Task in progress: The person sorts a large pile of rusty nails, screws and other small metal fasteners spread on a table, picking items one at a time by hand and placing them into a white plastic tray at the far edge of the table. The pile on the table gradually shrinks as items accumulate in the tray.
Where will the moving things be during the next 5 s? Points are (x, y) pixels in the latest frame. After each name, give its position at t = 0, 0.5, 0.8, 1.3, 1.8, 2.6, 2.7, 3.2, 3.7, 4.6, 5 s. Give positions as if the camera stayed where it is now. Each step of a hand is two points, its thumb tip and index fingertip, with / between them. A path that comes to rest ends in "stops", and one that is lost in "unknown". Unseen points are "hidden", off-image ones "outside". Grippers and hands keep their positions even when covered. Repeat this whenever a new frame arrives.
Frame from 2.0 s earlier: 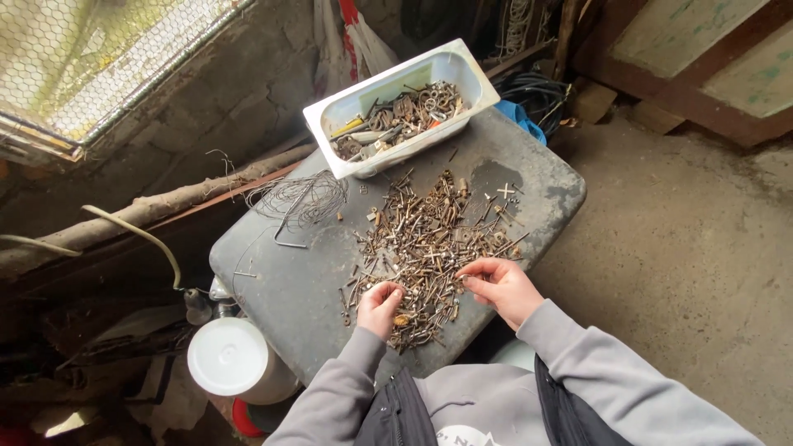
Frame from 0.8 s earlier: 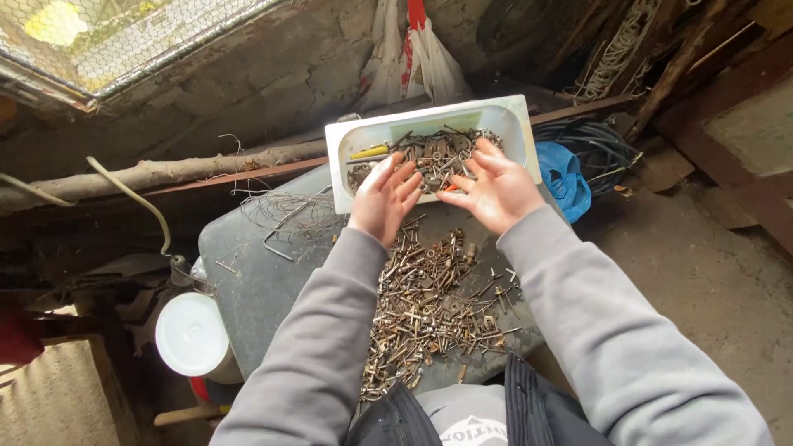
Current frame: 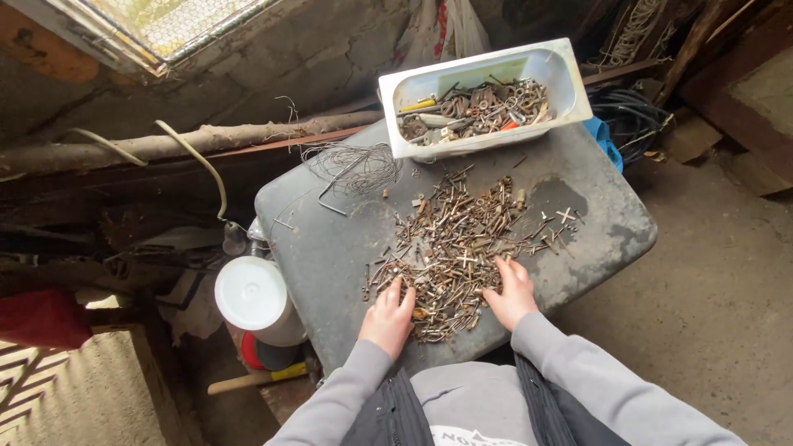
orange-brown rusty metal piece: (418, 315) (435, 295) (458, 259) (451, 251) stops
handful of rusty screws and nuts: hidden hidden hidden hidden hidden hidden hidden hidden (439, 278) (416, 289) (406, 294)
left hand: (405, 325)/(409, 290) (429, 304)/(422, 280) (455, 266)/(447, 255) (432, 273)/(439, 244) (421, 283)/(419, 266) (442, 277)/(438, 273) (441, 275)/(442, 266) (446, 288)/(441, 278) (437, 285)/(437, 275) (438, 262)/(434, 261) (413, 296)/(410, 293)
right hand: (486, 292)/(496, 260) (485, 253)/(483, 228) (515, 265)/(512, 242) (477, 265)/(475, 236) (500, 246)/(493, 239) (513, 288)/(508, 278) (501, 292)/(497, 283) (522, 282)/(520, 273) (517, 277)/(510, 266) (508, 274)/(500, 265) (485, 263)/(476, 266)

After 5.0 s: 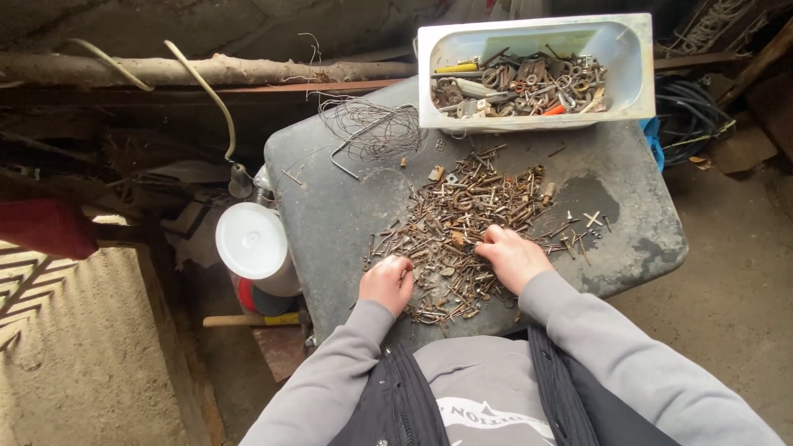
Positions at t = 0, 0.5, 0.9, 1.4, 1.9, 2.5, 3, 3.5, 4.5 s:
orange-brown rusty metal piece: (457, 238) (457, 238) (457, 238) (457, 238) (457, 238) (457, 238) hidden hidden (345, 206)
handful of rusty screws and nuts: (405, 271) (380, 275) (383, 285) (387, 282) (392, 279) (422, 252) (448, 206) (483, 146) hidden
handful of rusty washers and nuts: hidden hidden (517, 258) (491, 289) (506, 298) (532, 287) (551, 278) (577, 155) hidden
left hand: (411, 275)/(409, 271) (387, 279)/(386, 275) (389, 289)/(388, 285) (389, 294)/(383, 289) (399, 271)/(404, 266) (424, 243)/(433, 240) (454, 240)/(450, 244) (482, 129)/(491, 127) (339, 218)/(326, 201)
right hand: (492, 255)/(482, 256) (497, 264)/(495, 253) (507, 263)/(518, 259) (495, 288)/(500, 288) (509, 290)/(510, 295) (546, 294)/(545, 291) (546, 261)/(544, 256) (592, 143)/(576, 128) (546, 260)/(540, 247)

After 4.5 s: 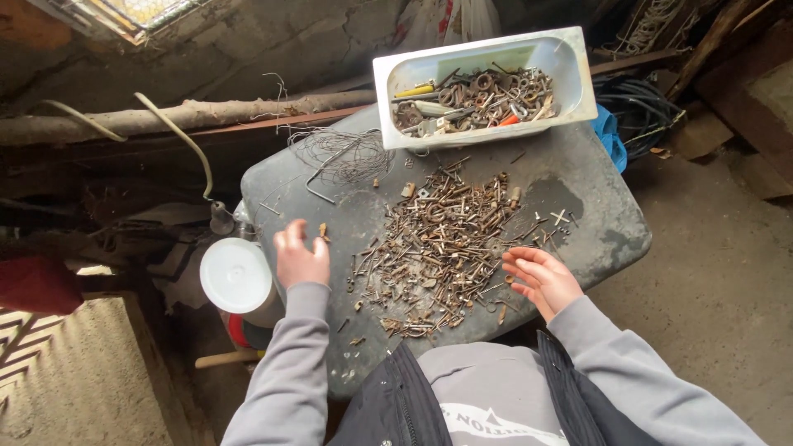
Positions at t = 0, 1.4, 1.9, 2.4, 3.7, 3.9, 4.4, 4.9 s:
bunch of rusty screws: hidden hidden hidden (384, 300) (448, 292) (458, 272) hidden hidden
left hand: (319, 243)/(304, 228) (358, 285)/(360, 285) (390, 290)/(378, 288) (384, 292)/(392, 293) (441, 287)/(460, 281) (453, 259)/(472, 256) (438, 102)/(461, 117) (439, 218)/(433, 206)
right hand: (518, 262)/(513, 250) (521, 332)/(517, 320) (509, 339)/(508, 327) (427, 340)/(427, 324) (455, 308)/(456, 286) (487, 297)/(469, 264) (578, 243)/(561, 236) (559, 236)/(544, 228)

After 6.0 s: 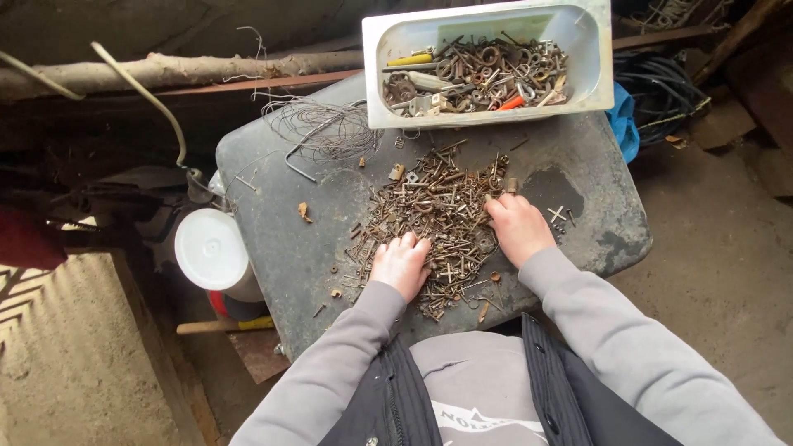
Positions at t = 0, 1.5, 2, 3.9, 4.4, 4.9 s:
left hand: (427, 272)/(424, 251) (416, 81)/(408, 60) (341, 213)/(340, 193) (292, 304)/(293, 285) (314, 252)/(295, 225) (318, 255)/(301, 224)
right hand: (492, 224)/(493, 211) (532, 84)/(528, 100) (594, 72)/(570, 102) (492, 436)/(499, 423) (441, 333)/(438, 320) (433, 262)/(435, 256)

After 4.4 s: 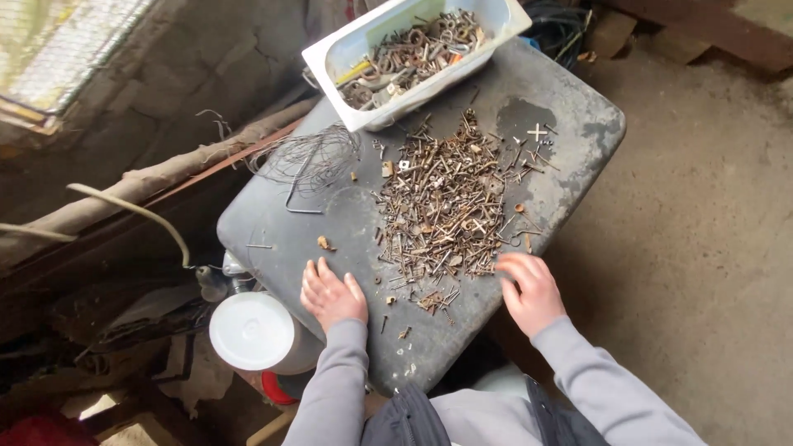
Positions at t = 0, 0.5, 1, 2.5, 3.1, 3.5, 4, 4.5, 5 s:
pinch of rusty fasteners: hidden hidden (472, 216) (449, 308) (459, 287) hidden hidden hidden hidden
left hand: (349, 278)/(321, 261) (355, 278)/(326, 256) (354, 277)/(326, 256) (438, 312)/(445, 299) (460, 291)/(450, 277) (441, 247)/(452, 248) (456, 206)/(458, 207) (457, 215)/(452, 211) (448, 203)/(448, 205)
right hand: (504, 278)/(496, 267) (459, 228)/(458, 222) (468, 217)/(468, 211) (455, 311)/(463, 281) (465, 280)/(456, 277) (507, 207)/(501, 215) (483, 208)/(483, 203) (481, 208)/(483, 203) (504, 170)/(502, 166)

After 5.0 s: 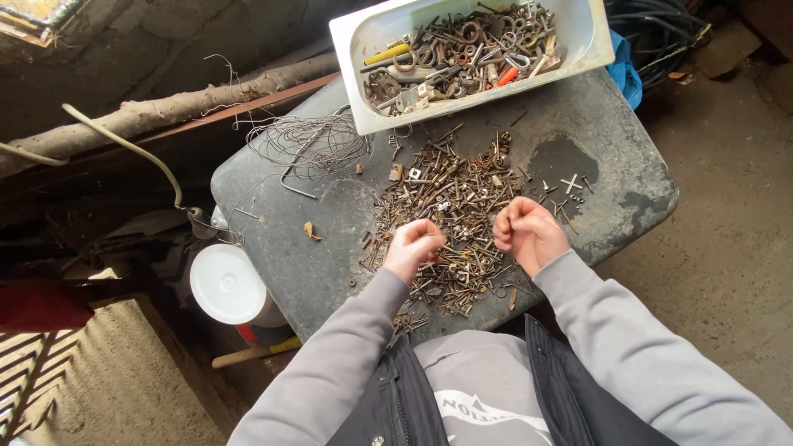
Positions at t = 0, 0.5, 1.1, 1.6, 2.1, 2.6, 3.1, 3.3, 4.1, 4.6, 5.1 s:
handful of rusty bolts: (434, 251) (435, 237) (436, 220) hidden hidden hidden hidden hidden hidden hidden hidden
small silver fastener: hidden hidden hidden hidden hidden hidden hidden hidden (473, 245) (516, 242) hidden
left hand: (443, 242)/(444, 241) (467, 234)/(464, 235) (421, 219)/(448, 209) (374, 27)/(403, 50) (384, 209)/(382, 202) (394, 272)/(384, 255) (395, 283)/(398, 265) (399, 287)/(407, 269) (363, 317)/(371, 302) (392, 316)/(398, 300) (457, 262)/(458, 263)
right hand: (514, 227)/(514, 220) (487, 233)/(483, 231) (521, 213)/(504, 215) (510, 38)/(495, 44) (573, 177)/(572, 148) (560, 244)/(557, 224) (483, 284)/(482, 251) (446, 294)/(452, 253) (477, 253)/(477, 237) (515, 247)/(523, 236) (487, 266)/(489, 259)

